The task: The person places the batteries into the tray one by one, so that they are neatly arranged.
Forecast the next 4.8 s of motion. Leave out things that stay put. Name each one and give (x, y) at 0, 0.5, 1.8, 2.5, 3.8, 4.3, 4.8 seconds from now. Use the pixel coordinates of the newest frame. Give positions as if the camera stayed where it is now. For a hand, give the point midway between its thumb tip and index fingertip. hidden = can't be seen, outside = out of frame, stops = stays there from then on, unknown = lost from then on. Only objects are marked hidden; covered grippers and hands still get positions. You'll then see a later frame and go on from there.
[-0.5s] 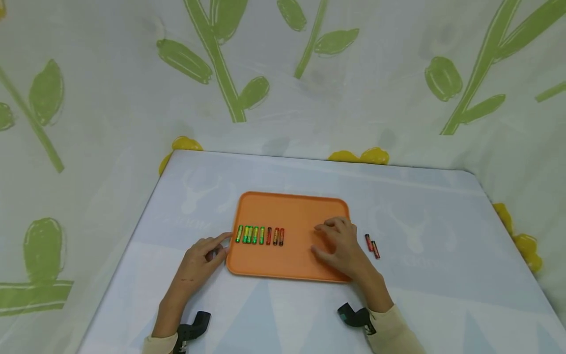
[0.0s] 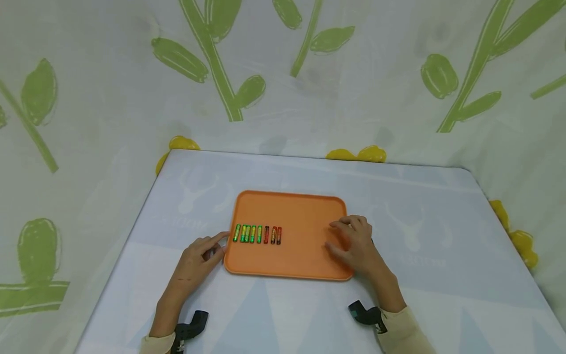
red and black battery: hidden hidden (368, 239) (366, 240) (327, 240) (309, 239) (294, 237)
right hand: (327, 237) (340, 235) (366, 240) (367, 242) (327, 243) (308, 241) (294, 240)

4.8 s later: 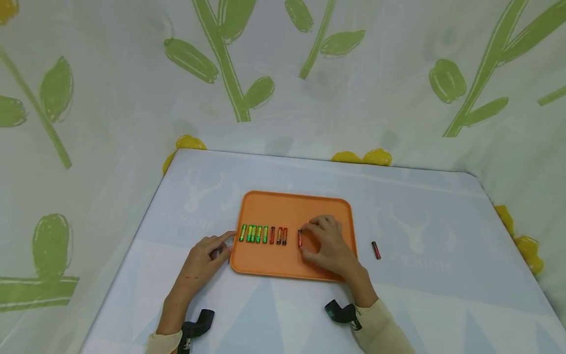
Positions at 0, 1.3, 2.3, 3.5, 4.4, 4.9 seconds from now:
red and black battery: (376, 250) (376, 250) (376, 250) (377, 249) (343, 243) (321, 239)
right hand: (300, 241) (315, 240) (364, 243) (377, 251) (342, 245) (320, 241)

